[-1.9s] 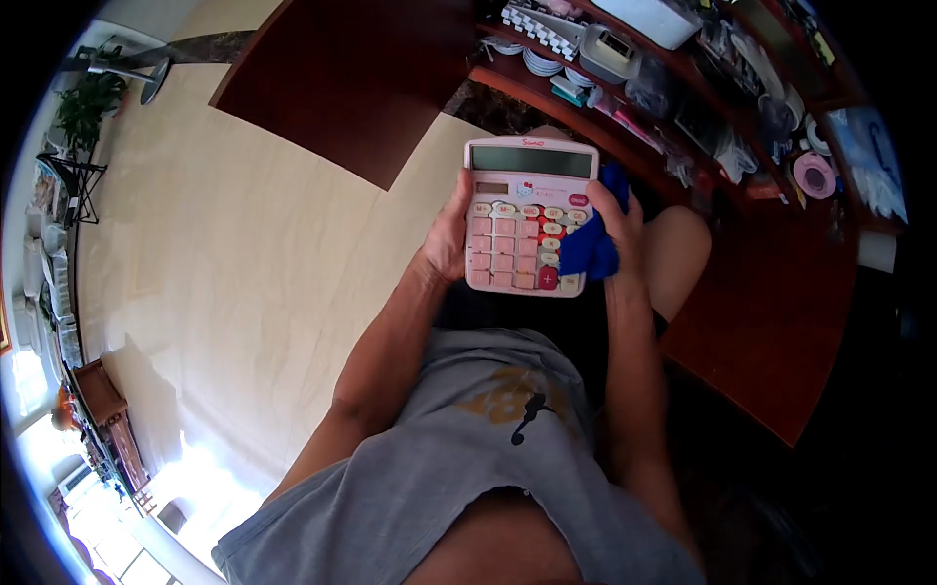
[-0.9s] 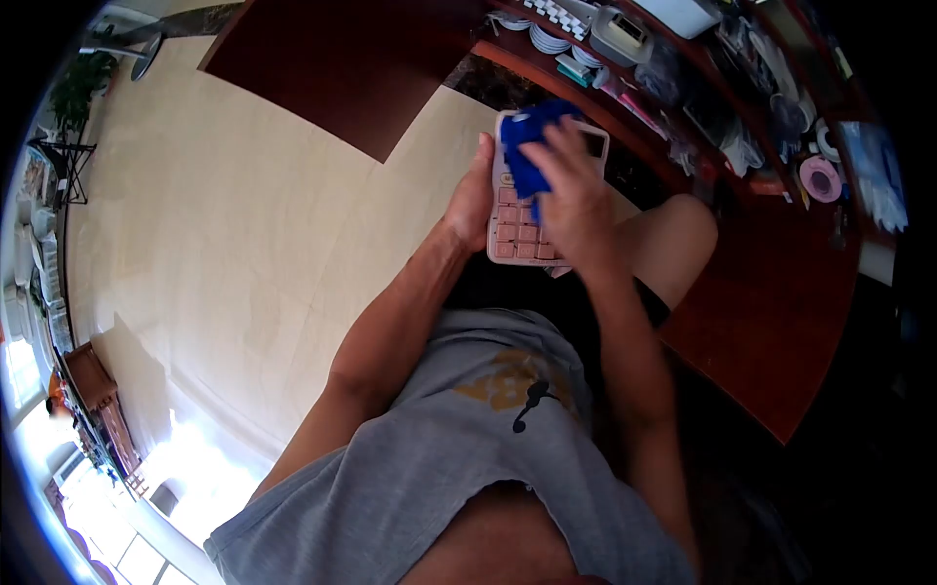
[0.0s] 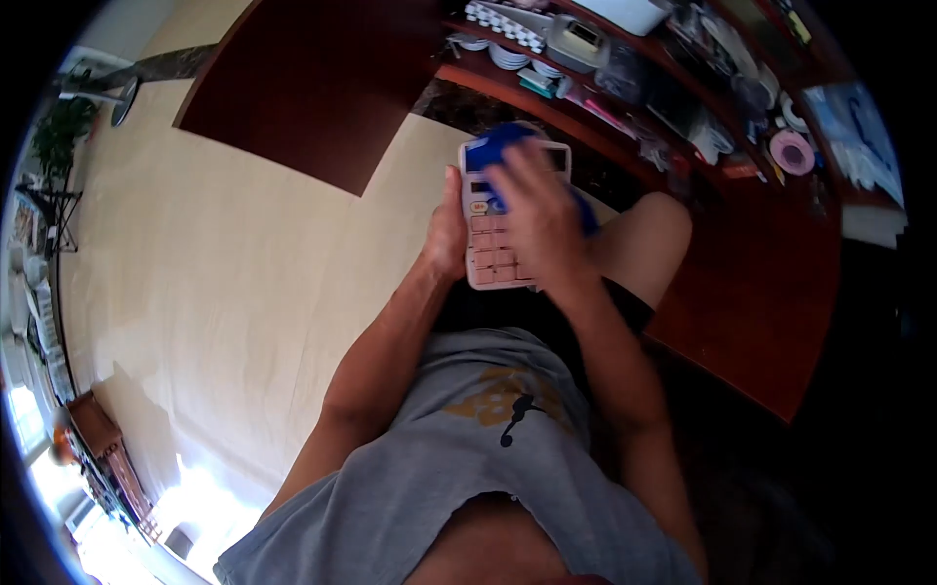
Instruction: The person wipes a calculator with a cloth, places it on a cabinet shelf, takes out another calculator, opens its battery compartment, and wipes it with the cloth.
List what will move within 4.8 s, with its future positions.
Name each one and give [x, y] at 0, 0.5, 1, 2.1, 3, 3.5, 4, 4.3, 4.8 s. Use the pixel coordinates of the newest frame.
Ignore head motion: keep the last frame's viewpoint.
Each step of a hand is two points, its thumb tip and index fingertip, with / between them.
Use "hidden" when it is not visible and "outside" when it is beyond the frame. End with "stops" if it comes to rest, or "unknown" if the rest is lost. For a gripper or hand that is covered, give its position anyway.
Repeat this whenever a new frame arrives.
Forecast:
pink Hello Kitty calculator: [517, 214] [507, 212] [486, 199] [483, 204] [466, 189] [470, 194] [475, 194] [471, 198] [485, 211]
blue cloth: [505, 158] [562, 184] [625, 217] [531, 166] [547, 179] [556, 167] [552, 180] [546, 171] [493, 167]
left hand: [445, 170]/[500, 174] [436, 167]/[500, 172] [393, 174]/[472, 155] [406, 160]/[469, 160] [382, 152]/[450, 143] [384, 155]/[448, 143] [388, 157]/[456, 146] [389, 155]/[464, 150] [414, 159]/[481, 159]
right hand: [512, 194]/[501, 168] [576, 193]/[570, 168] [640, 197]/[614, 179] [535, 142]/[537, 122] [550, 166]/[542, 145] [577, 136]/[564, 127] [556, 148]/[544, 141] [559, 155]/[547, 145] [487, 188]/[478, 180]

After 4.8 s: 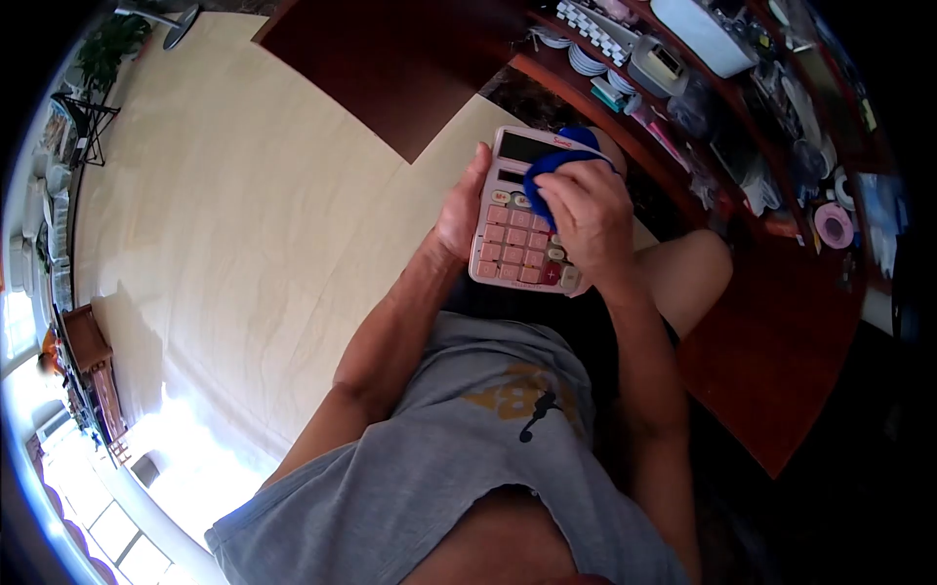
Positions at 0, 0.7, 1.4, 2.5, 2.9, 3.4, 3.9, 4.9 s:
pink Hello Kitty calculator: [536, 212] [544, 219] [486, 190] [478, 185] [482, 186] [467, 183] [470, 185] [481, 191]
blue cloth: [556, 171] [564, 176] [598, 213] [517, 164] [521, 165] [564, 192] [555, 204] [575, 204]
left hand: [476, 142]/[542, 158] [487, 149]/[550, 166] [405, 143]/[472, 133] [389, 139]/[464, 126] [397, 140]/[468, 130] [375, 136]/[456, 124] [374, 139]/[458, 126] [389, 140]/[468, 130]
right hand: [546, 191]/[539, 180] [548, 189]/[544, 179] [621, 164]/[615, 150] [526, 172]/[522, 154] [532, 171]/[524, 159] [578, 157]/[576, 143] [548, 165]/[551, 152] [578, 170]/[570, 155]

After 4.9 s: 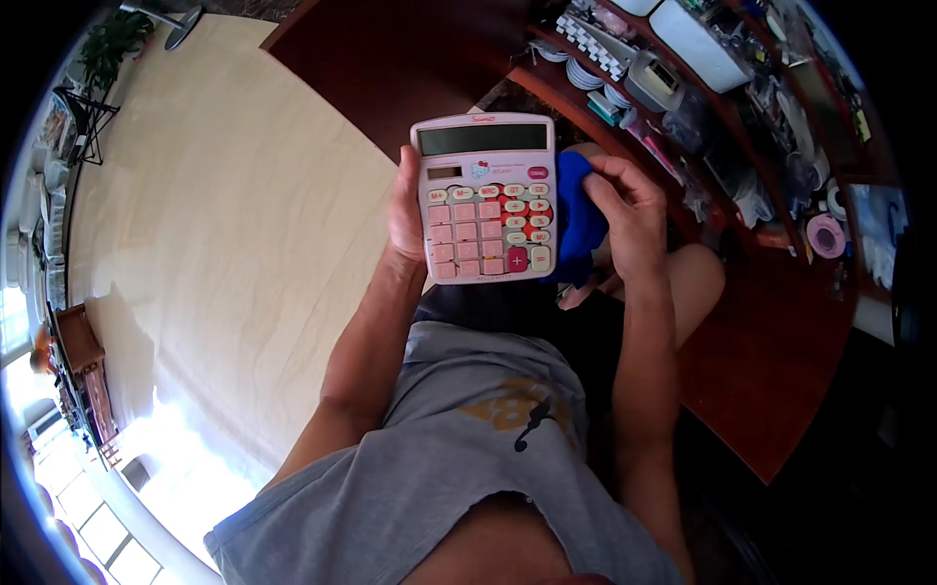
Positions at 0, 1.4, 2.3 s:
pink Hello Kitty calculator: [486, 199] [455, 136] [475, 212]
blue cloth: [578, 214] [519, 231] [562, 237]
left hand: [399, 145]/[475, 139] [338, 138]/[407, 92] [389, 174]/[446, 162]
right hand: [582, 180]/[574, 166] [551, 186]/[538, 164] [555, 198]/[550, 183]

